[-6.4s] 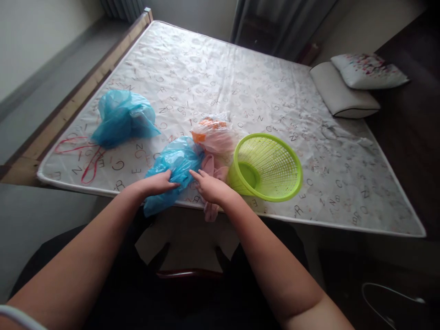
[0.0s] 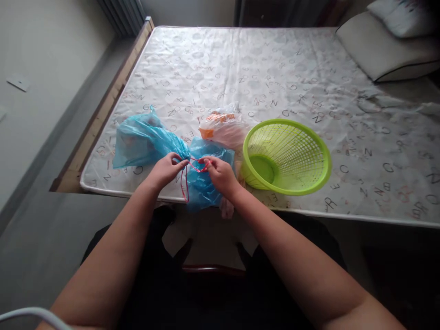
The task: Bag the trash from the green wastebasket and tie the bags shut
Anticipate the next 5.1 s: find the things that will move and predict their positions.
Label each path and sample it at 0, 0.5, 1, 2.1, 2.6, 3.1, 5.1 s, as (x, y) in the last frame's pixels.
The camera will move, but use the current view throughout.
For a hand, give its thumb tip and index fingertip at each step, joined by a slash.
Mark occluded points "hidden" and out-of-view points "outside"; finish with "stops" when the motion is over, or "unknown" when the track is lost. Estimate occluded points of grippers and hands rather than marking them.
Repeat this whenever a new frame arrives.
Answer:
blue drawstring trash bag: (148, 144) (156, 146) (163, 150) (175, 152) (184, 153) (183, 158) (191, 155)
left hand: (189, 162)/(182, 161) (200, 158)/(196, 165) (207, 165)/(198, 172) (189, 151)/(186, 157) (167, 144)/(170, 142) unknown
right hand: (203, 160)/(198, 162) (213, 156)/(216, 139) (206, 163)/(209, 161) (223, 154)/(224, 154) (222, 157)/(224, 155) (221, 151)/(223, 150) (204, 154)/(198, 165)

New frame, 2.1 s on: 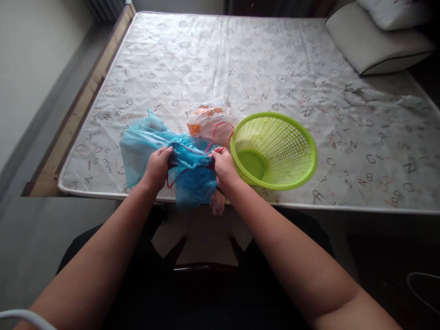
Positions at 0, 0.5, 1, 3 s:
blue drawstring trash bag: (158, 149) (169, 151) (166, 156) (173, 153)
left hand: (174, 148)/(171, 154) (150, 142)/(153, 139) unknown
right hand: (211, 150)/(213, 151) (210, 154)/(212, 152) (208, 147)/(211, 146) (189, 151)/(184, 163)

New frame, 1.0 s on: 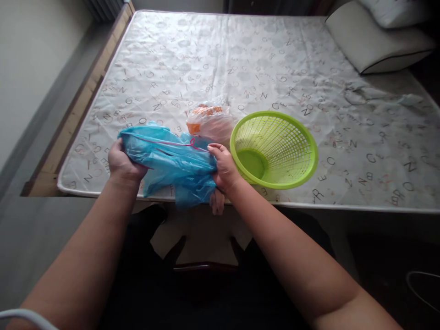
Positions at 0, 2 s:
right hand: (207, 146)/(210, 146) (188, 150)/(183, 163)

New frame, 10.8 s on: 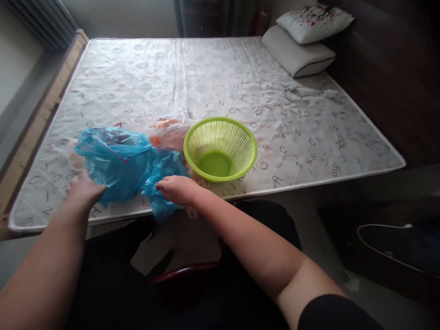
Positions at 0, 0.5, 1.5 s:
left hand: (116, 185)/(94, 170) (167, 191)/(166, 180) (164, 193)/(163, 184)
right hand: (162, 192)/(155, 196) (172, 186)/(172, 179) (171, 190)/(172, 182)

